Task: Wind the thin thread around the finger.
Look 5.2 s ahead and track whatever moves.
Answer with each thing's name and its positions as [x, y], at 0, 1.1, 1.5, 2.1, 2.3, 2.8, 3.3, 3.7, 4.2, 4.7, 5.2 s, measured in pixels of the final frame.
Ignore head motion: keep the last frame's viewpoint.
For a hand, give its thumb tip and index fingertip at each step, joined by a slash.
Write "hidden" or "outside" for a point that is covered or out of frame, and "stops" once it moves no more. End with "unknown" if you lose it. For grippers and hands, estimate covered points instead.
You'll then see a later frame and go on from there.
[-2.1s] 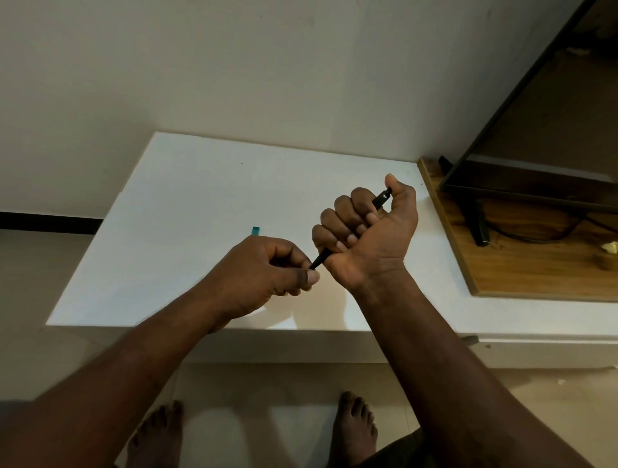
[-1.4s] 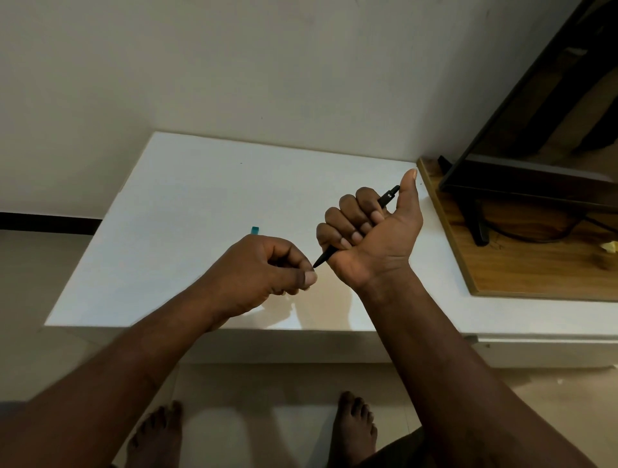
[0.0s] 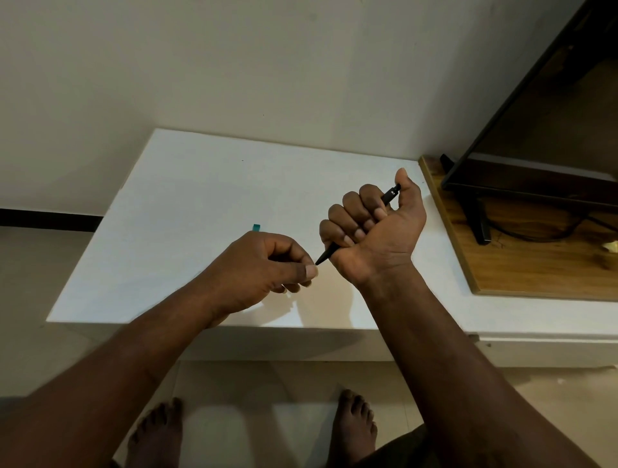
left hand: [312, 266]/[312, 272] [313, 268]/[311, 273] [312, 267]/[312, 272] [311, 284]/[310, 276] [316, 291]/[297, 283] [316, 286]/[295, 280] [316, 286]/[295, 281] [316, 287]/[295, 282] [317, 286]/[295, 280] stops
right hand: [392, 174]/[377, 220] [392, 175]/[376, 221] [393, 176]/[377, 221] [405, 172]/[378, 221] [406, 172]/[379, 220] [397, 173]/[376, 220] [392, 176]/[376, 219] [391, 177]/[376, 219] [397, 175]/[374, 220] [399, 173]/[378, 220] [391, 177]/[379, 218]

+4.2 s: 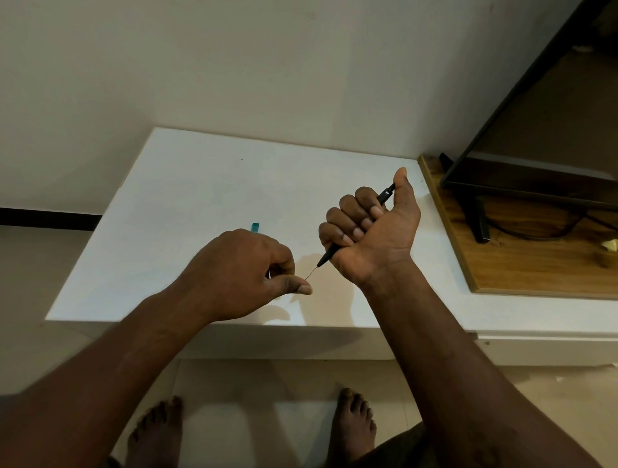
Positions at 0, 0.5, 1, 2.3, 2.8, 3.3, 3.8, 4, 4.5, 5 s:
black pen: [356, 225] [359, 224] [358, 224] [360, 223] [359, 224] [359, 224] [357, 225] [353, 227] [349, 229] [344, 232]
right hand: [395, 173]/[373, 219] [398, 172]/[377, 218] [390, 176]/[377, 216] [397, 172]/[378, 217] [389, 175]/[378, 216] [389, 176]/[378, 215] [386, 177]/[375, 217] [383, 177]/[372, 218] [378, 180]/[367, 220] [371, 182]/[362, 224]

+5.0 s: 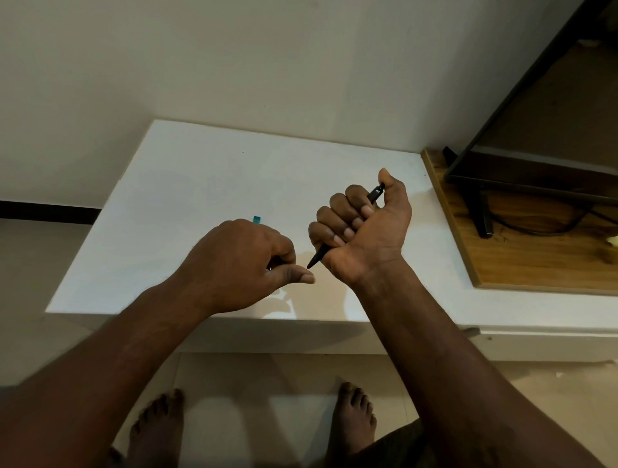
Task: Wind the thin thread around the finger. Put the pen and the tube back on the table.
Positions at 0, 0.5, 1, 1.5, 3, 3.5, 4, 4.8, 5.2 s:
black pen: [347, 226] [343, 227] [346, 225] [343, 227] [296, 216] [298, 234] [298, 245] stops
small teal tube: [257, 220] [257, 220] [257, 220] [257, 220] [257, 220] [257, 220] [239, 237] [244, 233] [249, 230]
left hand: [318, 272]/[295, 269] [316, 273]/[292, 270] [317, 268]/[286, 264] [317, 271]/[280, 263] [303, 262]/[275, 259] [271, 248]/[257, 222] [260, 258]/[248, 216] [265, 260]/[253, 221] [273, 266]/[259, 229]
right hand: [374, 175]/[365, 217] [370, 177]/[360, 220] [375, 176]/[365, 218] [370, 174]/[361, 220] [294, 217]/[292, 223] [295, 236]/[300, 242] [300, 245]/[305, 250] stops

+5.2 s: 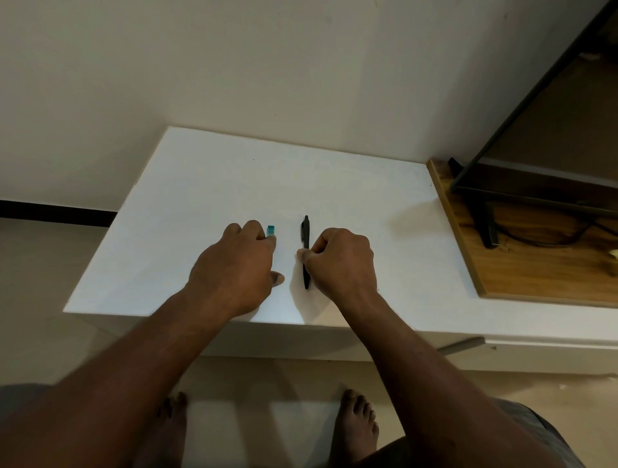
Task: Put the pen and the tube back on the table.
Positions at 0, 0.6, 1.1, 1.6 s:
small teal tube: [270, 237] [272, 242] [271, 243] [271, 251]

